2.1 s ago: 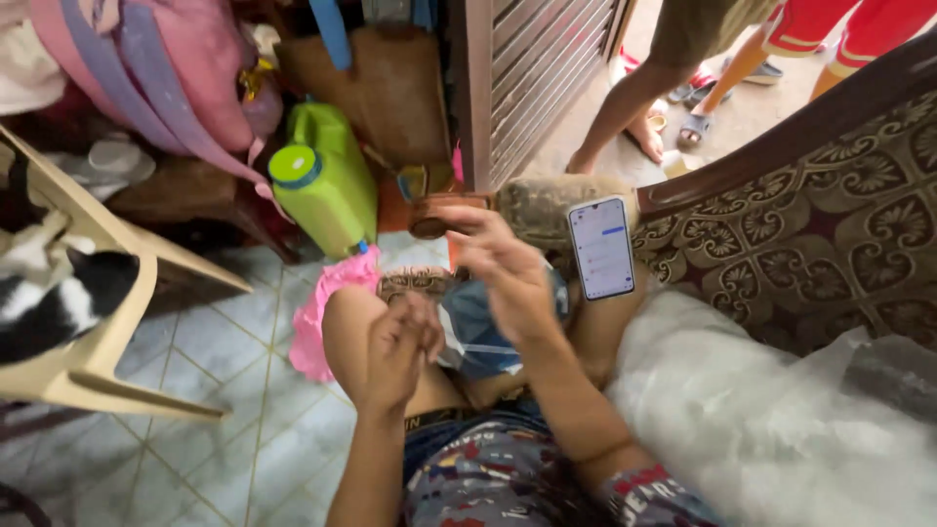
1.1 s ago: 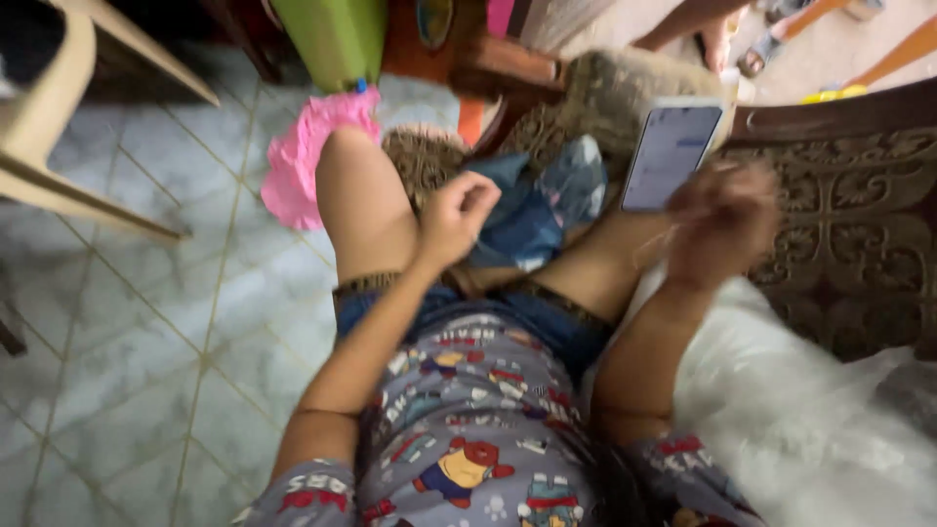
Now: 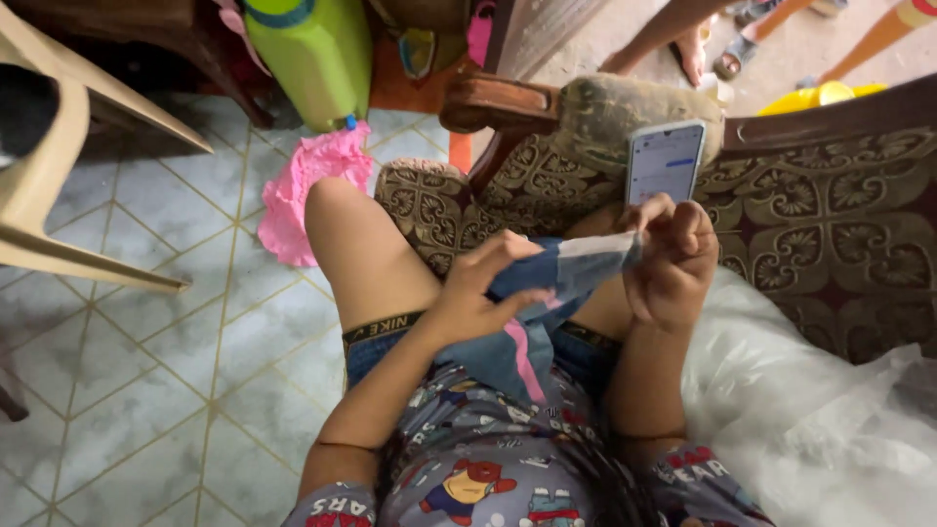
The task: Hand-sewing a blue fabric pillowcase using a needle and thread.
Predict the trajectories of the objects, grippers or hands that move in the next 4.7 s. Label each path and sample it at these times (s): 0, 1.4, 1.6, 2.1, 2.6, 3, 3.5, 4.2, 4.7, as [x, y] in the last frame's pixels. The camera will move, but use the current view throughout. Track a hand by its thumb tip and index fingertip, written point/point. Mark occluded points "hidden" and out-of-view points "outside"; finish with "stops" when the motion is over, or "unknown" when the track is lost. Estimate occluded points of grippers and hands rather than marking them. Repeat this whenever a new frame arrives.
blue patterned fabric pillowcase: [534, 310] [516, 283] [526, 278] [537, 275] [516, 269] [517, 282] [504, 302] [491, 301] [476, 296]
sewing needle with white thread: hidden hidden hidden [577, 245] [571, 234] [543, 223] [553, 290] [624, 251] [568, 255]
left hand: [544, 297]/[541, 255] [519, 261]/[483, 143] [486, 215]/[487, 218] [519, 276]/[496, 207] [547, 251]/[546, 259] [518, 255]/[518, 265] [530, 302]/[484, 293] [515, 299]/[461, 282] [507, 291]/[453, 277]
right hand: [635, 254]/[686, 254] [582, 259]/[634, 270] [612, 245]/[661, 271] [598, 244]/[641, 281] [561, 241]/[589, 250] [540, 226]/[584, 268] [549, 306]/[592, 299] [760, 242]/[718, 247] [589, 229]/[593, 210]

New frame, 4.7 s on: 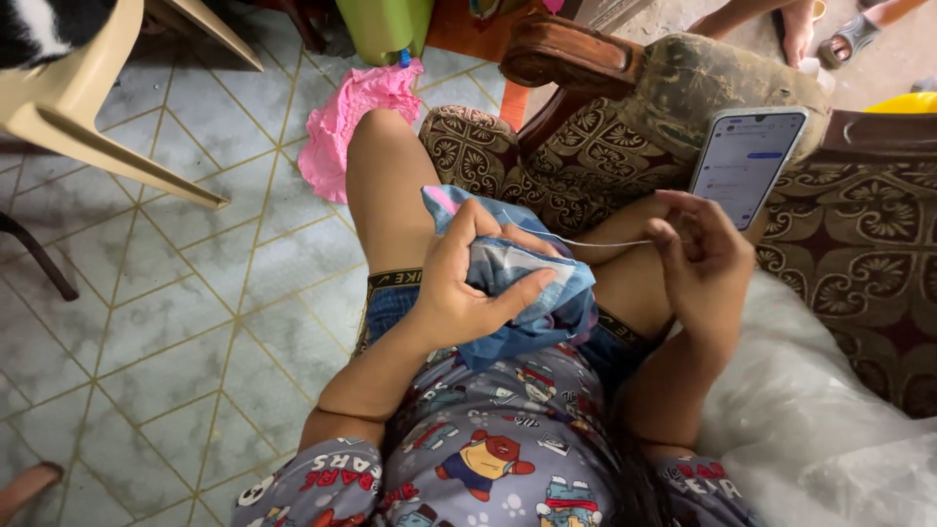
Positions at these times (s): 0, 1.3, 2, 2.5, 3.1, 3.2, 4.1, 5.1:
sewing needle with white thread: [622, 243] [592, 301] [592, 297] [587, 281] [583, 310] [581, 309] [594, 302] [586, 290]
left hand: [553, 275]/[497, 249] [557, 288]/[500, 287] [553, 279]/[492, 276] [551, 283]/[498, 279] [552, 304]/[497, 259] [550, 308]/[499, 259] [572, 308]/[532, 250] [554, 286]/[499, 248]
right hand: [652, 218]/[660, 198] [601, 321]/[610, 341] [591, 314]/[604, 335] [576, 295]/[585, 320] [584, 328]/[592, 343] [579, 330]/[590, 347] [579, 323]/[595, 336] [579, 312]/[598, 330]

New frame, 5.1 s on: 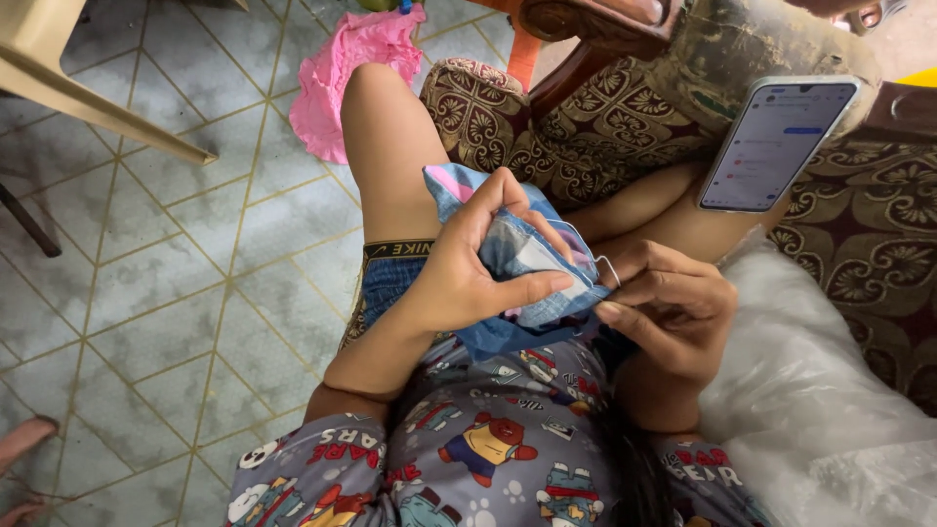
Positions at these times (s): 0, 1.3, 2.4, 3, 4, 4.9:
blue patterned fabric pillowcase: [520, 263] [519, 256] [517, 262] [553, 251] [486, 239] [498, 241]
sewing needle with white thread: [605, 281] [597, 258] [592, 280] [588, 290] [498, 209] [502, 205]
left hand: [572, 278]/[513, 233] [568, 258]/[511, 241] [569, 282]/[509, 241] [572, 297]/[514, 243] [443, 231]/[434, 216] [455, 224]/[447, 206]
right hand: [596, 305]/[615, 324] [586, 273]/[597, 288] [603, 298]/[592, 304] [586, 302]/[589, 304] [754, 150]/[904, 124] [708, 141]/[861, 128]

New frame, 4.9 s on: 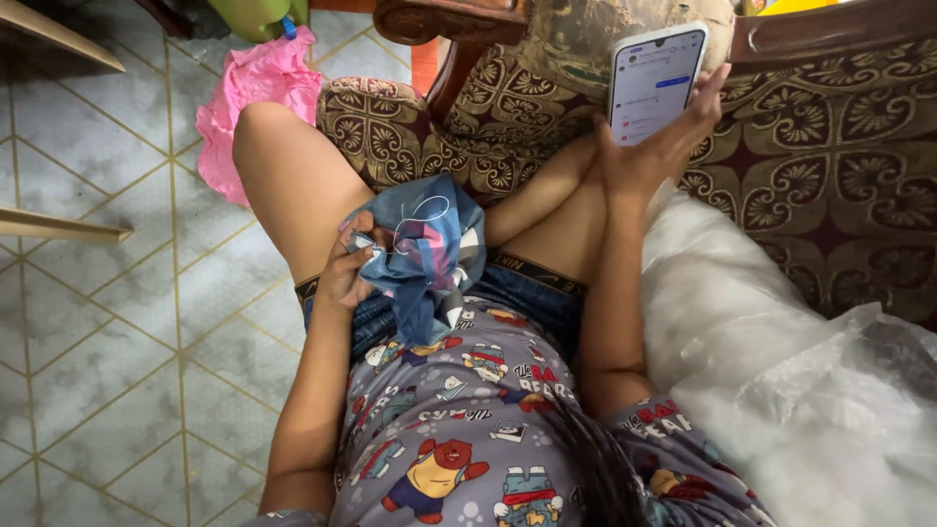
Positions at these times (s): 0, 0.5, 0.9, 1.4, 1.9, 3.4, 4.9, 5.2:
blue patterned fabric pillowcase: [425, 256] [421, 255] [421, 256] [429, 253] [438, 255] [477, 262] [441, 256] [424, 267]
sewing needle with white thread: [419, 220] [418, 221] [418, 222] [437, 216] [455, 221] [498, 239] [463, 248] [463, 262]
smartphone in a white case: [654, 88] [682, 91] [675, 84] [661, 96] [702, 96] [690, 98] stops
left hand: [375, 251]/[363, 234] [377, 250]/[364, 235] [378, 252]/[363, 234] [388, 244]/[366, 242] [404, 245]/[381, 244] [468, 275]/[449, 265] [460, 274]/[423, 263] [457, 283]/[423, 267]
right hand: [598, 113]/[723, 76] [633, 108]/[742, 65] [621, 103]/[733, 59] [657, 105]/[762, 85] [633, 102]/[764, 96] [649, 158]/[713, 100] [470, 278]/[470, 270] [470, 267]/[482, 276]

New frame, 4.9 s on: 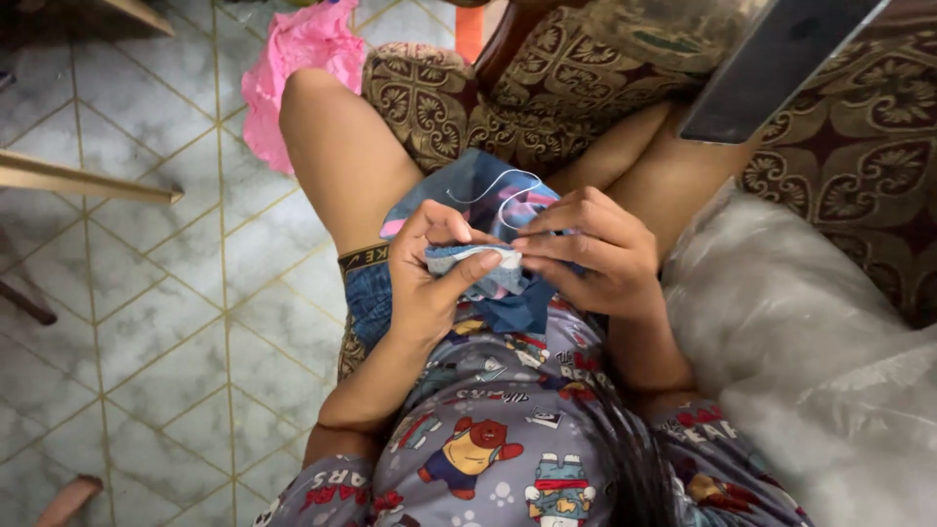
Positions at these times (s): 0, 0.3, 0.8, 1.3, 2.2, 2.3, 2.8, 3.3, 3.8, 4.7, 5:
blue patterned fabric pillowcase: [486, 234] [469, 245] [459, 244] [453, 245] [459, 244] [463, 240] [472, 235] [474, 237] [471, 244] stops
sewing needle with white thread: [509, 227] [510, 242] [511, 244] [513, 247] [516, 245] [517, 243] [525, 246] [529, 242] [521, 248] [523, 260] [524, 259]
left hand: [506, 254]/[467, 240] [501, 263]/[467, 245] [496, 267]/[461, 255] [487, 271]/[442, 252] [493, 268]/[447, 243] [497, 265]/[451, 244] [519, 273]/[486, 256] [500, 254]/[452, 236] [497, 261]/[448, 236] [496, 275]/[443, 242] [498, 275]/[446, 240]
right hand: [516, 259]/[517, 250] [517, 247]/[528, 257] [529, 251]/[527, 266] [551, 244]/[529, 252] [547, 241]/[530, 251] [547, 243]/[529, 246] [547, 239]/[533, 253] [533, 245]/[549, 250] [538, 257]/[534, 252] [559, 260]/[532, 263] [556, 264]/[533, 265]

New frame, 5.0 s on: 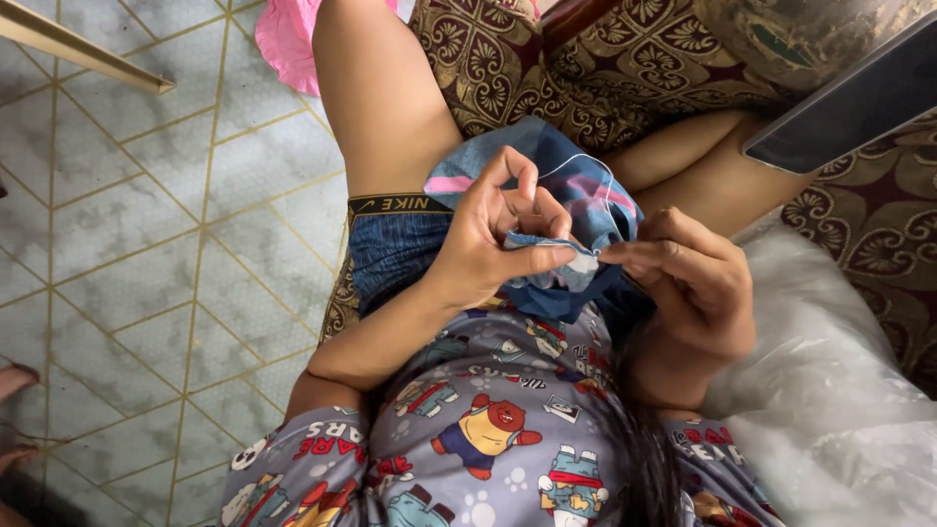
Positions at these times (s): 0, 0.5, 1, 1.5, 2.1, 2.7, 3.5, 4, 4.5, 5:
blue patterned fabric pillowcase: [545, 217] [547, 215] [551, 219] [566, 217] [585, 217] [578, 222] [592, 216] [593, 207] [574, 205] [573, 204]
sewing needle with white thread: [597, 243] [600, 253] [597, 265] [609, 258] [635, 246] [630, 252] [637, 244] [623, 200] [620, 215] [606, 215]
smartphone in a white case: [852, 94] [852, 94] [852, 94] [852, 94] [924, 88] [895, 87] [896, 81] [868, 102] stops
left hand: [573, 255]/[524, 204] [576, 265]/[529, 212] [588, 262]/[545, 217] [589, 258]/[582, 218] [589, 255]/[563, 221] [584, 256]/[558, 226] [594, 252]/[573, 225] [586, 216]/[540, 177] [581, 228]/[529, 175] [567, 208]/[539, 179]
right hand: [632, 256]/[605, 251] [634, 266]/[610, 263] [602, 275]/[609, 242] [615, 267]/[615, 266] [840, 112]/outside [830, 90]/outside [827, 88]/outside [633, 247]/[651, 233] [624, 221]/[633, 221] [654, 211]/[634, 225]

